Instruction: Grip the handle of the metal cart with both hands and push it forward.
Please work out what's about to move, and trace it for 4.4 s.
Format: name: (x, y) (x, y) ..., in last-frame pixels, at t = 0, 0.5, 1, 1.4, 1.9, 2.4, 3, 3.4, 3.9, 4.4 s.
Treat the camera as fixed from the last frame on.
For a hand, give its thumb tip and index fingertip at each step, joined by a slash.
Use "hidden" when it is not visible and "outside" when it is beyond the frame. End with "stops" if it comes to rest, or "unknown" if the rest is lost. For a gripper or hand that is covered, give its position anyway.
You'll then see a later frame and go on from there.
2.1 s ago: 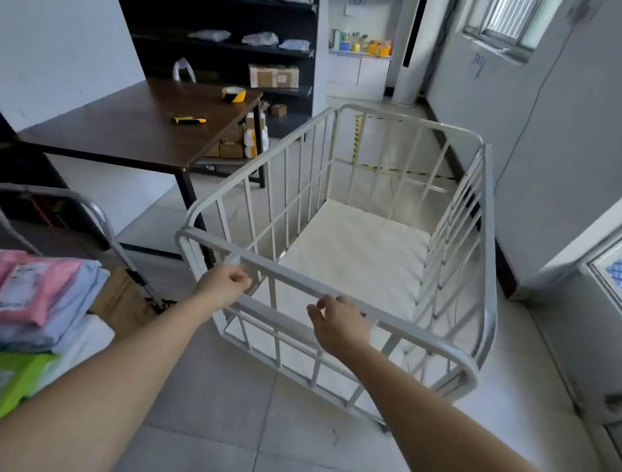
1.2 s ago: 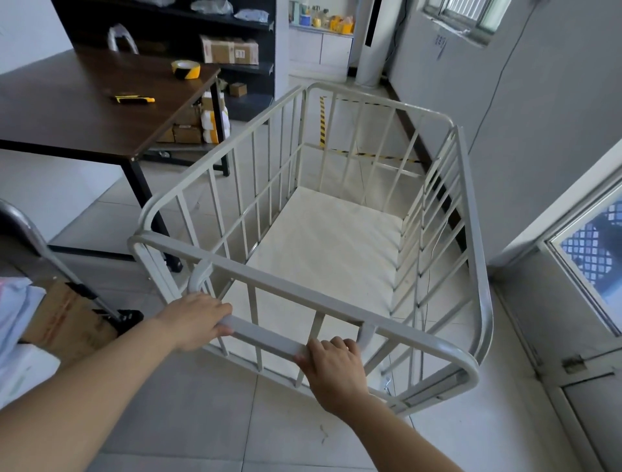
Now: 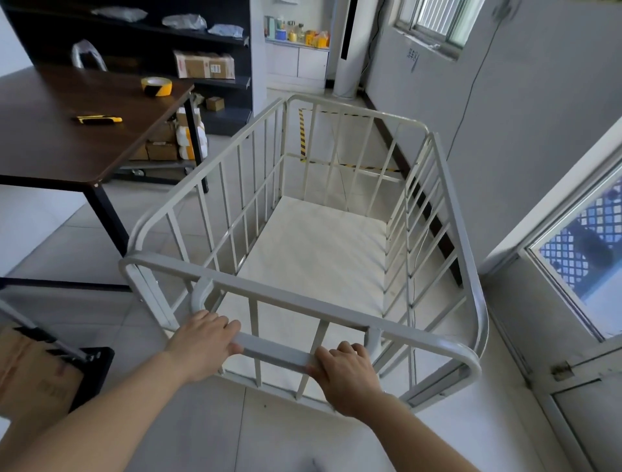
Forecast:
white metal cage cart: (311, 255) (321, 240) (323, 230) (330, 221) (303, 204) (269, 180) (299, 158) (326, 151) (340, 137) (340, 124)
left hand: (246, 339)/(236, 328) (233, 343)/(226, 329) (249, 303)/(238, 298) (250, 293)/(241, 286) (227, 270)/(217, 264) (198, 231)/(193, 226) (250, 203)/(245, 199) (277, 204)/(272, 193) (309, 172)/(301, 169) (316, 160)/(306, 156)
right hand: (312, 363)/(320, 363) (312, 342)/(319, 343) (309, 320)/(319, 325) (303, 306)/(317, 311) (272, 283)/(287, 287) (228, 236)/(245, 246) (283, 203)/(292, 215) (318, 194)/(327, 201) (342, 169)/(346, 184) (345, 153)/(350, 166)

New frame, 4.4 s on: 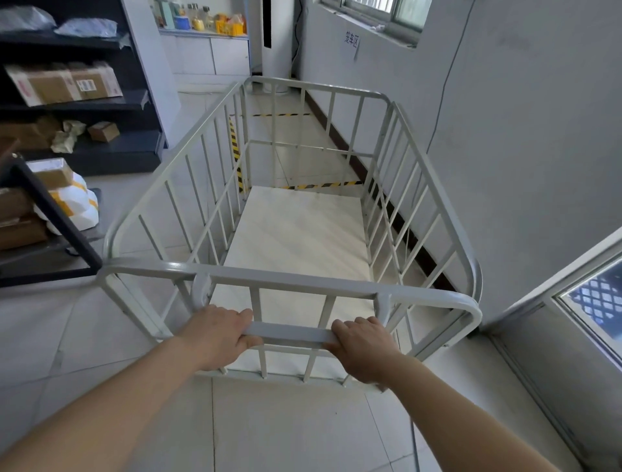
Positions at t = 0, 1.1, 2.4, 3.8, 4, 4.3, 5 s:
white metal cage cart: (296, 241) (269, 199) (154, 331) (296, 254) (310, 238) (328, 218) (332, 169)
left hand: (262, 333)/(241, 327) (217, 268)/(201, 264) outside/(10, 462) (296, 361)/(270, 349) (308, 336)/(280, 331) (321, 307)/(295, 308) (342, 237)/(323, 241)
right hand: (326, 338)/(337, 334) (265, 278)/(281, 283) outside (361, 358)/(367, 349) (372, 329)/(374, 324) (383, 298)/(382, 298) (392, 222)/(387, 229)

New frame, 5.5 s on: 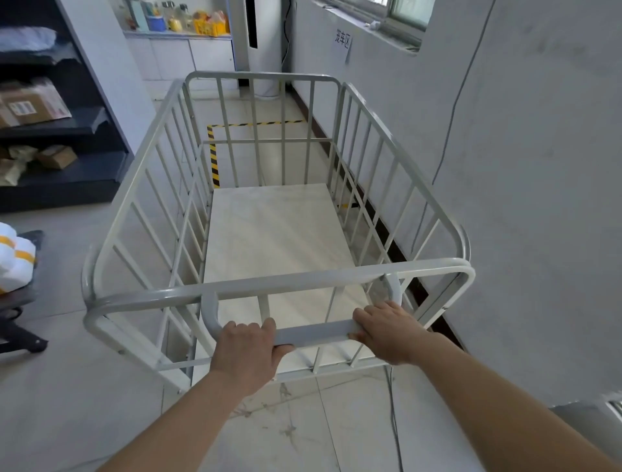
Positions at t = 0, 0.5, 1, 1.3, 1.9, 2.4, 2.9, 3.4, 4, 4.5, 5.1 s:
white metal cage cart: (275, 239) (306, 193) (315, 167) (305, 153) (279, 128) (270, 114) (267, 97) (257, 83) (250, 74) (254, 68) (251, 62)
left hand: (287, 342)/(259, 346) (311, 276)/(286, 281) (323, 232)/(302, 236) (312, 214)/(293, 218) (279, 179)/(263, 178) (264, 157)/(251, 157) (256, 139)/(244, 139) (250, 124)/(239, 125) (242, 107)/(232, 107) (240, 100)/(231, 102) (238, 94)/(231, 96)
right hand: (352, 333)/(355, 320) (369, 258)/(365, 260) (365, 223)/(370, 223) (350, 206)/(357, 207) (312, 178)/(321, 181) (295, 157)/(304, 161) (284, 134)/(293, 142) (276, 110)/(283, 124) (266, 105)/(274, 111) (264, 96)/(272, 102) (261, 89)/(268, 96)

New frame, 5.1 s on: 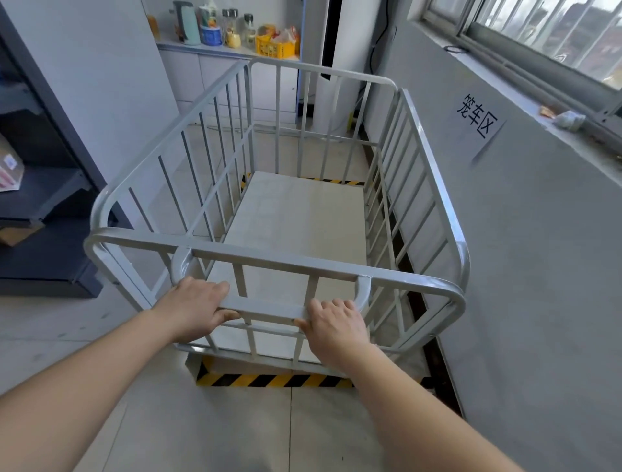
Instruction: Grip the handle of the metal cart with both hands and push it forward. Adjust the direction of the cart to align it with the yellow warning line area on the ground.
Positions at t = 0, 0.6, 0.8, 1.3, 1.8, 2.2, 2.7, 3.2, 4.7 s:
white metal cage cart: (292, 224) (292, 200) (298, 195) (341, 204) (352, 200) (350, 194) (353, 196) (353, 196) (347, 198)
left hand: (240, 310)/(225, 298) (252, 273)/(230, 268) (306, 239)/(287, 240) (368, 265)/(348, 264) (354, 258)/(331, 258) (368, 245)/(322, 255) (369, 243)/(323, 257) (371, 242)/(322, 257) (367, 247)/(322, 262)
right hand: (297, 314)/(314, 316) (272, 301)/(287, 297) (311, 267)/(316, 258) (428, 244)/(422, 244) (415, 235)/(403, 230) (402, 231)/(392, 227) (398, 238)/(393, 240) (398, 240)/(393, 240) (398, 245)/(396, 245)

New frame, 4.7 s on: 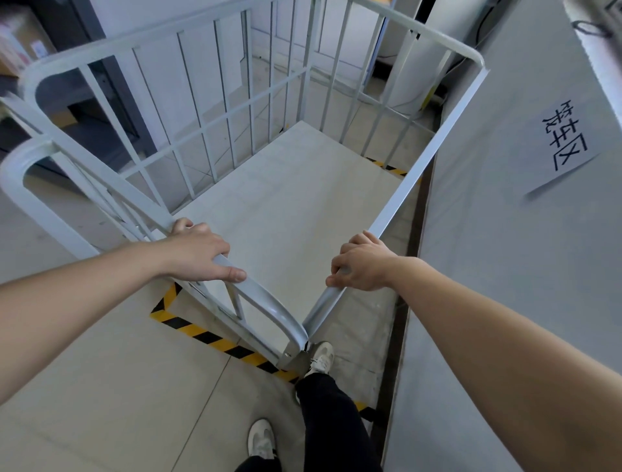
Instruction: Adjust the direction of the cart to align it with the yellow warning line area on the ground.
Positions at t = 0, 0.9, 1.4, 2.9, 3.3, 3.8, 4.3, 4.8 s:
white metal cage cart: (277, 197) (277, 192) (285, 190) (291, 193) (291, 193) (292, 192) (291, 190) (285, 192)
left hand: (248, 272)/(223, 263) (249, 265)/(228, 258) (257, 264)/(234, 256) (263, 270)/(240, 260) (260, 273)/(236, 263) (261, 276)/(235, 267) (262, 271)/(238, 264) (261, 276)/(234, 267)

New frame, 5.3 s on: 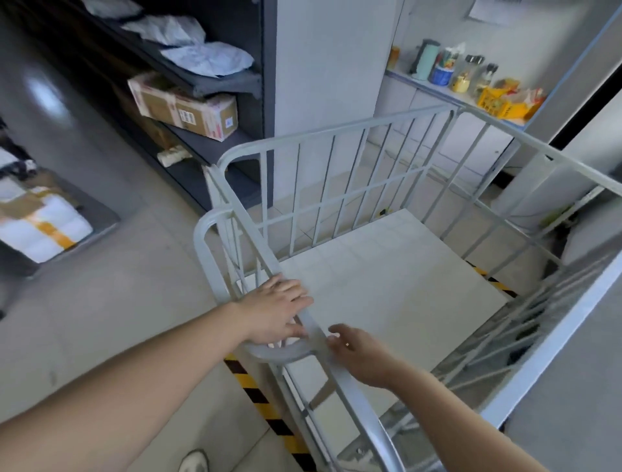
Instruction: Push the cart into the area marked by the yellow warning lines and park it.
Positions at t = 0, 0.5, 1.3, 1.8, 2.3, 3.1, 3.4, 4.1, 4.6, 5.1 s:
left hand: (315, 330)/(316, 295) (242, 232)/(260, 217) (212, 168)/(220, 170) (233, 157)/(241, 162) (240, 159)/(250, 166) (240, 159)/(246, 168) stops
right hand: (327, 335)/(327, 329) (264, 246)/(268, 260) (220, 172)/(220, 181) (220, 167)/(216, 179) (218, 165)/(218, 184) (219, 166)/(215, 181) (219, 167)/(218, 183) (219, 165)/(217, 184) (219, 165)/(217, 176) (217, 165)/(215, 175)

